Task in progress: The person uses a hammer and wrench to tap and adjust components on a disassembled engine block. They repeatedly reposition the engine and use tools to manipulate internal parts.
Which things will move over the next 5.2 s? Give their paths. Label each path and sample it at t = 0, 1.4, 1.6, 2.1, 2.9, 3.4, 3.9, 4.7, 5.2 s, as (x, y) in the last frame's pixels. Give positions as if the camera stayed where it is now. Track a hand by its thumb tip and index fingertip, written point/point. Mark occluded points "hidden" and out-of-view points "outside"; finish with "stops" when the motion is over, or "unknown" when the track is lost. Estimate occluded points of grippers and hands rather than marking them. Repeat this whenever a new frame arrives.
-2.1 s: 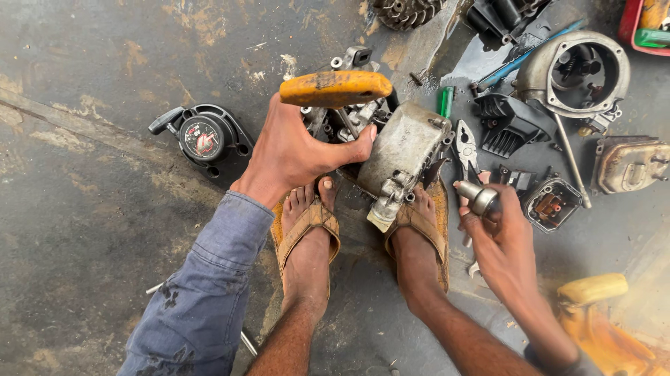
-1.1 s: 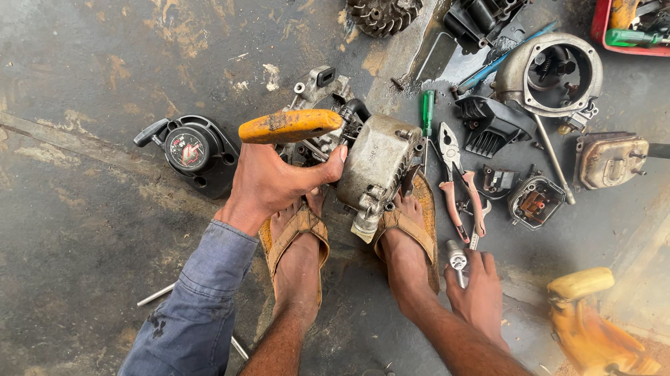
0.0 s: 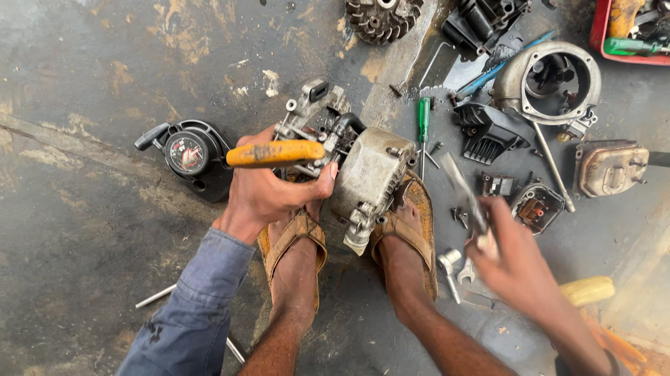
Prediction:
yellow T-handle wrench: (275, 154) (291, 138) (287, 142) (288, 147) (297, 137) stops
pink-handled pliers: (471, 207) (535, 243) (463, 266) (452, 260) (569, 288) (564, 291) (572, 289) (447, 284) (452, 286)
left hand: (333, 173)/(317, 146) (336, 170)/(328, 138) (338, 172)/(324, 143) (338, 174)/(324, 146) (339, 174)/(330, 141) stops
right hand: (470, 244)/(475, 203) (507, 247)/(517, 223) (505, 295)/(493, 258) (495, 286)/(493, 261) (534, 278)/(561, 276) (544, 294)/(564, 274) (549, 296)/(571, 285) (492, 317)/(489, 278) (510, 324)/(503, 276)

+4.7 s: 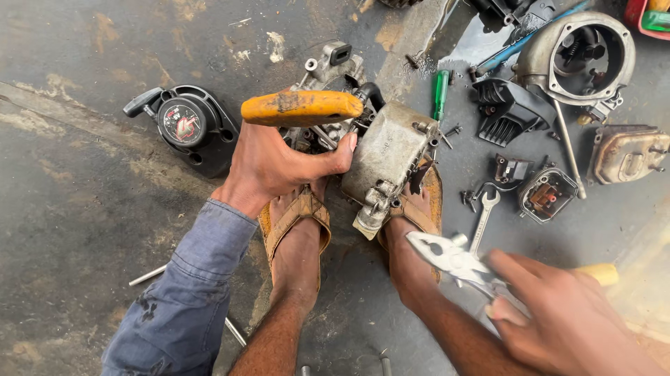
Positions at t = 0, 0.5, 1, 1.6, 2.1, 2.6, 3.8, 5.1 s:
yellow T-handle wrench: (301, 108) (302, 108) (300, 110) (296, 111) (299, 114) (296, 114) (281, 118) (290, 115)
pink-handled pliers: (471, 272) (470, 273) (470, 277) (462, 285) (472, 260) (484, 235) (611, 221) (603, 216)
left hand: (351, 151)/(339, 112) (350, 148)/(338, 110) (351, 151)/(338, 113) (348, 149)/(336, 114) (350, 151)/(339, 117) (349, 151)/(333, 118) (343, 150)/(322, 119) (349, 152)/(330, 118)
right hand: (499, 302)/(498, 263) (515, 309)/(511, 262) (503, 310)/(505, 274) (500, 314)/(493, 272) (498, 294)/(492, 265) (500, 263)/(492, 225) (502, 199)/(520, 184) (503, 208)/(525, 186)

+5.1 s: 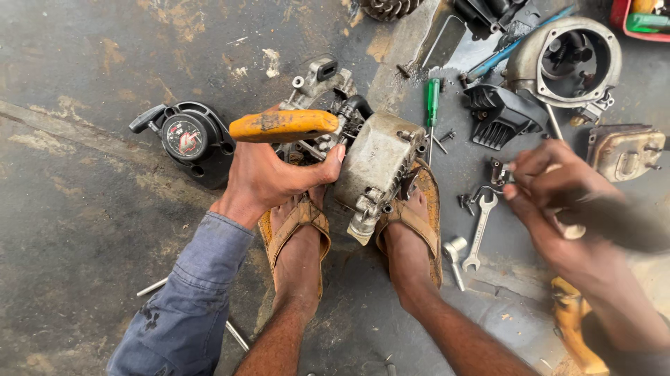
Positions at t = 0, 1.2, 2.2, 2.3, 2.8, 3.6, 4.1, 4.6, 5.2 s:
yellow T-handle wrench: (284, 125) (283, 126) (288, 126) (289, 126) (317, 126) (342, 84) (420, 90) (414, 180) (414, 166)
pink-handled pliers: (586, 214) (516, 208) (519, 200) (465, 207) (471, 187) (439, 134) (429, 127) stops
metal engine block: (354, 146) (355, 147) (357, 146) (357, 148) (359, 146) (365, 140) (386, 148) (393, 155) (357, 155)
left hand: (341, 158)/(323, 127) (338, 158)/(323, 127) (341, 158)/(327, 126) (342, 159)/(328, 127) (350, 161)/(335, 133) (357, 147)/(341, 92) (395, 154)/(371, 99) (399, 203)/(398, 78) (382, 182)/(401, 157)
right hand: (492, 209)/(511, 187) (496, 204)/(493, 193) (485, 204)/(477, 187) (486, 204)/(466, 185) (489, 208)/(483, 178) (439, 175)/(459, 129) (452, 151)/(454, 111) (379, 197)/(408, 145) (434, 199)/(412, 147)

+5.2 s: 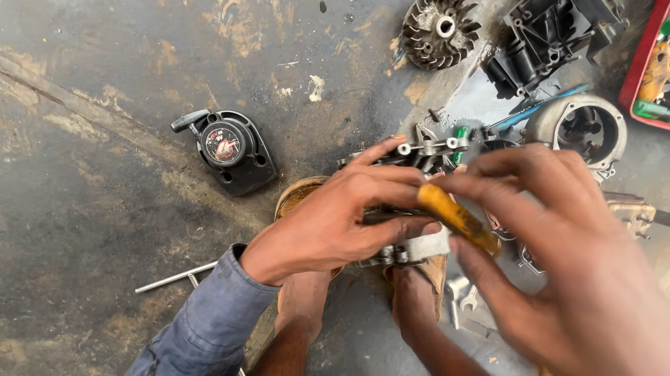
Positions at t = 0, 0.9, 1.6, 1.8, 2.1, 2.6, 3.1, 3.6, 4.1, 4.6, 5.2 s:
yellow T-handle wrench: (459, 219) (411, 220) (372, 227) (403, 228) (408, 222) (383, 240) (412, 230) (405, 224) (382, 239) (397, 228) (394, 240)
metal engine block: (406, 201) (397, 198) (398, 199) (393, 198) (394, 195) (394, 200) (392, 196) (396, 191) stops
left hand: (428, 230)/(446, 209) (387, 222)/(404, 207) (391, 238)/(395, 227) (386, 230)/(399, 216) (395, 232)/(401, 216) (392, 242)/(399, 230) (388, 232)/(398, 217) (393, 236)/(400, 222) (387, 243)/(396, 228) (379, 225)/(391, 216) (379, 238)/(390, 226)
right hand: (473, 252)/(460, 203) (437, 251)/(466, 202) (348, 280)/(389, 222) (362, 235)/(414, 176) (400, 297)/(414, 257) (357, 279)/(392, 234) (416, 255)/(460, 217) (393, 271)/(429, 220) (364, 297)/(408, 217) (337, 321)/(387, 287) (351, 273)/(398, 192)

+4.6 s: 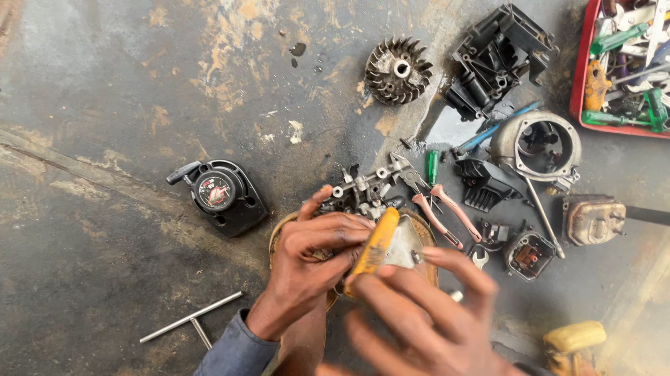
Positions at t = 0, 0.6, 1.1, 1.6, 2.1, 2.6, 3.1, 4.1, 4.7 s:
yellow T-handle wrench: (374, 251) (372, 262) (369, 266) (385, 253) (370, 267) (373, 258) (378, 261) (397, 258) (389, 257)
left hand: (361, 250)/(371, 240) (362, 262)/(371, 249) (364, 258)/(376, 241) (366, 256)/(377, 246) (357, 260)/(374, 241) (360, 259)/(372, 246) (364, 257)/(373, 242) (375, 255)/(370, 217) (364, 254)/(363, 232)
right hand: (325, 342)/(367, 305) (330, 296)/(365, 219) (379, 297)/(411, 245) (359, 304)/(387, 261) (352, 283)/(407, 216) (355, 300)/(400, 262) (387, 282)/(408, 239) (473, 238)/(471, 211) (386, 300)/(356, 248)

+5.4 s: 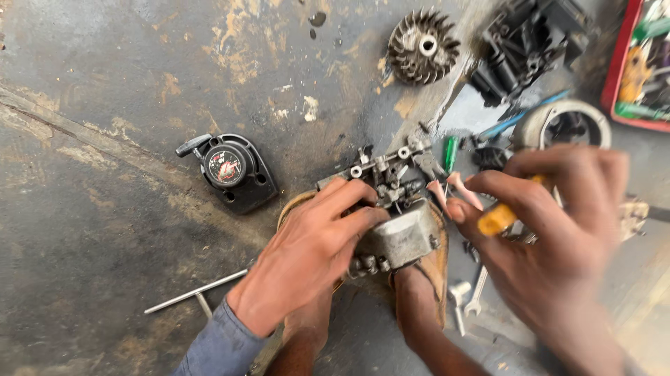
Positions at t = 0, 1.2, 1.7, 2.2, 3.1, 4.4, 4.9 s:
yellow T-handle wrench: (505, 214) (481, 168) (418, 186) (429, 183) (444, 188) (468, 230) (449, 228)
metal engine block: (387, 212) (401, 211) (392, 209) (400, 205) (407, 210) (416, 210) (412, 205)
left hand: (356, 238)/(380, 216) (417, 275)/(391, 147) (429, 260)/(387, 143) (416, 262)/(390, 145) (405, 273)/(399, 159) (438, 248)/(443, 232) (433, 245)/(450, 227)
right hand: (446, 193)/(480, 176) (452, 154)/(476, 162) (423, 208)/(450, 169) (430, 192)/(436, 179) (438, 222)/(438, 213) (491, 295)/(456, 269) (437, 261)/(462, 215)

